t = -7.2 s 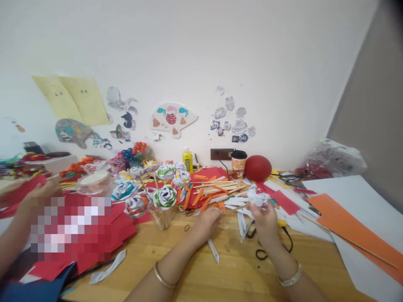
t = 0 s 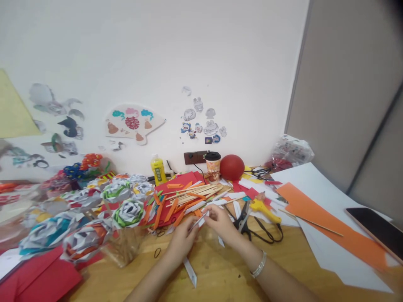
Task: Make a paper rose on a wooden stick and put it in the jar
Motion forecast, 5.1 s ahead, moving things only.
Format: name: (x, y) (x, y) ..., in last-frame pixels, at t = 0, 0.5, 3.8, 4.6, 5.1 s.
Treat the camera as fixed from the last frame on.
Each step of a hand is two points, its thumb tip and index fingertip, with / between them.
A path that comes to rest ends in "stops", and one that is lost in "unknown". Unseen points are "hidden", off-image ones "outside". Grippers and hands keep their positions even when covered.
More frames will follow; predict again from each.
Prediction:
folded white paper strip: (200, 221) (200, 223) (173, 200) (193, 222) (198, 219)
folded white paper strip: hidden hidden (208, 213) (196, 226) (200, 217)
left hand: (200, 224)/(203, 229) (199, 222)/(200, 233) (167, 210)/(172, 213) (193, 218)/(197, 217) (201, 223)/(202, 230)
right hand: (207, 219)/(204, 215) (204, 223)/(200, 223) (211, 213)/(208, 213) (197, 224)/(196, 230) (203, 217)/(202, 222)

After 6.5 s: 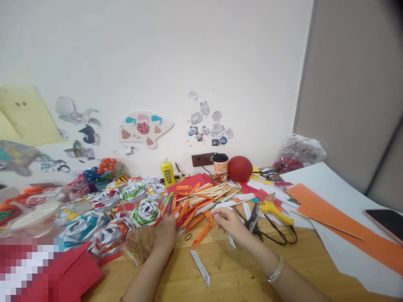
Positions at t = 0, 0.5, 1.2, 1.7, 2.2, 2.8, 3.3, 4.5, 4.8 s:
folded white paper strip: (200, 222) (196, 214) (207, 226) (208, 223) (206, 222) (205, 223) (204, 220) (203, 231) (202, 225)
folded orange paper strip: hidden (205, 209) (215, 221) (215, 227) (213, 223) (213, 221) (212, 223) (206, 236) hidden
left hand: (170, 222)/(175, 224) (205, 218)/(204, 223) (214, 231)/(213, 236) (214, 225)/(217, 240) (213, 224)/(212, 234) (215, 228)/(214, 232) (210, 221)/(210, 229) (207, 220)/(209, 226) (205, 219)/(206, 228)
right hand: (214, 216)/(211, 216) (213, 216)/(210, 211) (219, 214)/(222, 223) (217, 214)/(221, 222) (211, 226)/(209, 218) (219, 210)/(220, 222) (217, 209)/(221, 219) (203, 258)/(202, 210) (201, 255)/(202, 212)

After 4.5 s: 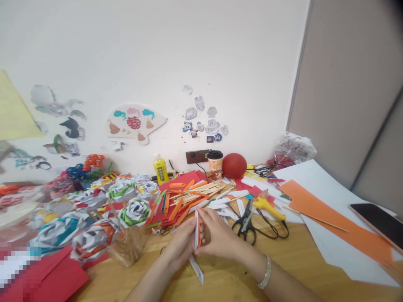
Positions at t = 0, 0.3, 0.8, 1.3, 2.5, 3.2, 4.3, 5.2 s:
folded white paper strip: (196, 230) (195, 223) (181, 210) (183, 213) (182, 215) (194, 221) (195, 225) (204, 230)
folded white paper strip: hidden hidden (215, 212) (199, 216) (199, 219) (201, 223) (197, 226) hidden
left hand: (201, 218)/(203, 225) (199, 217)/(199, 226) (185, 207)/(185, 216) (196, 214)/(193, 215) (194, 212)/(190, 222) (196, 214)/(202, 218) (199, 215)/(202, 216) (206, 224)/(209, 233)
right hand: (196, 256)/(196, 208) (194, 254)/(196, 210) (223, 207)/(219, 209) (210, 218)/(206, 220) (204, 221)/(200, 216) (204, 222)/(202, 226) (202, 227)/(199, 231) (206, 215)/(207, 228)

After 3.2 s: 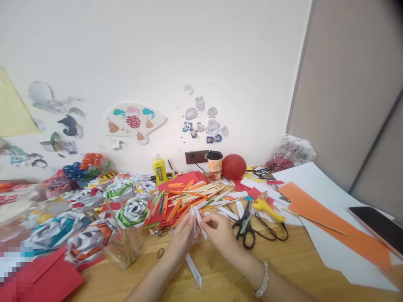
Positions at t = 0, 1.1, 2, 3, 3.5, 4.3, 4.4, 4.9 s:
folded white paper strip: (193, 222) (194, 226) (203, 232) (180, 218) (191, 221) (197, 227) stops
folded orange paper strip: hidden hidden hidden (190, 219) (203, 212) (205, 222) (205, 223) (204, 218)
left hand: (195, 215)/(201, 219) (198, 216)/(201, 217) (205, 225)/(208, 235) (181, 221)/(176, 225) (201, 220)/(194, 230) (207, 229)/(202, 235) (207, 228)/(202, 236) (200, 233)/(199, 237)
right hand: (203, 223)/(201, 228) (201, 228)/(197, 233) (205, 216)/(206, 230) (206, 223)/(199, 220) (206, 214)/(202, 210) (207, 216)/(214, 223) (208, 215)/(214, 223) (207, 216)/(208, 223)

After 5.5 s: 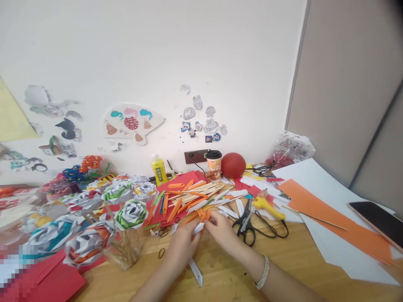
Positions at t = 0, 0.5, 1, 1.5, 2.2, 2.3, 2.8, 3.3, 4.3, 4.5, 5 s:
folded white paper strip: (198, 228) (183, 218) (181, 216) (183, 219) (176, 217) (171, 213) (177, 215) (174, 216) (171, 216) (169, 216) (165, 214)
folded orange paper strip: (203, 216) (192, 222) (192, 222) hidden hidden hidden hidden hidden hidden hidden hidden
folded white paper strip: hidden hidden hidden (211, 205) (191, 217) (189, 216) (193, 220) (191, 216) hidden hidden hidden
folded white paper strip: hidden hidden hidden hidden hidden hidden (220, 198) (203, 196) (188, 215) (187, 217) (184, 220)
left hand: (199, 232)/(203, 233) (187, 218)/(188, 218) (189, 215)/(188, 222) (192, 216)/(191, 225) (187, 209)/(185, 223) (185, 207)/(185, 219) (190, 208)/(189, 221) (187, 209)/(188, 218) (184, 208)/(184, 217) (182, 208)/(183, 216) (179, 208)/(184, 217)
right hand: (206, 223)/(204, 224) (226, 212)/(221, 214) (221, 200)/(219, 202) (214, 207)/(214, 206) (196, 211)/(191, 209) (212, 199)/(208, 200) (227, 198)/(226, 198) (210, 198)/(210, 200) (193, 218)/(186, 218) (194, 221)/(188, 224) (192, 227)/(186, 231)

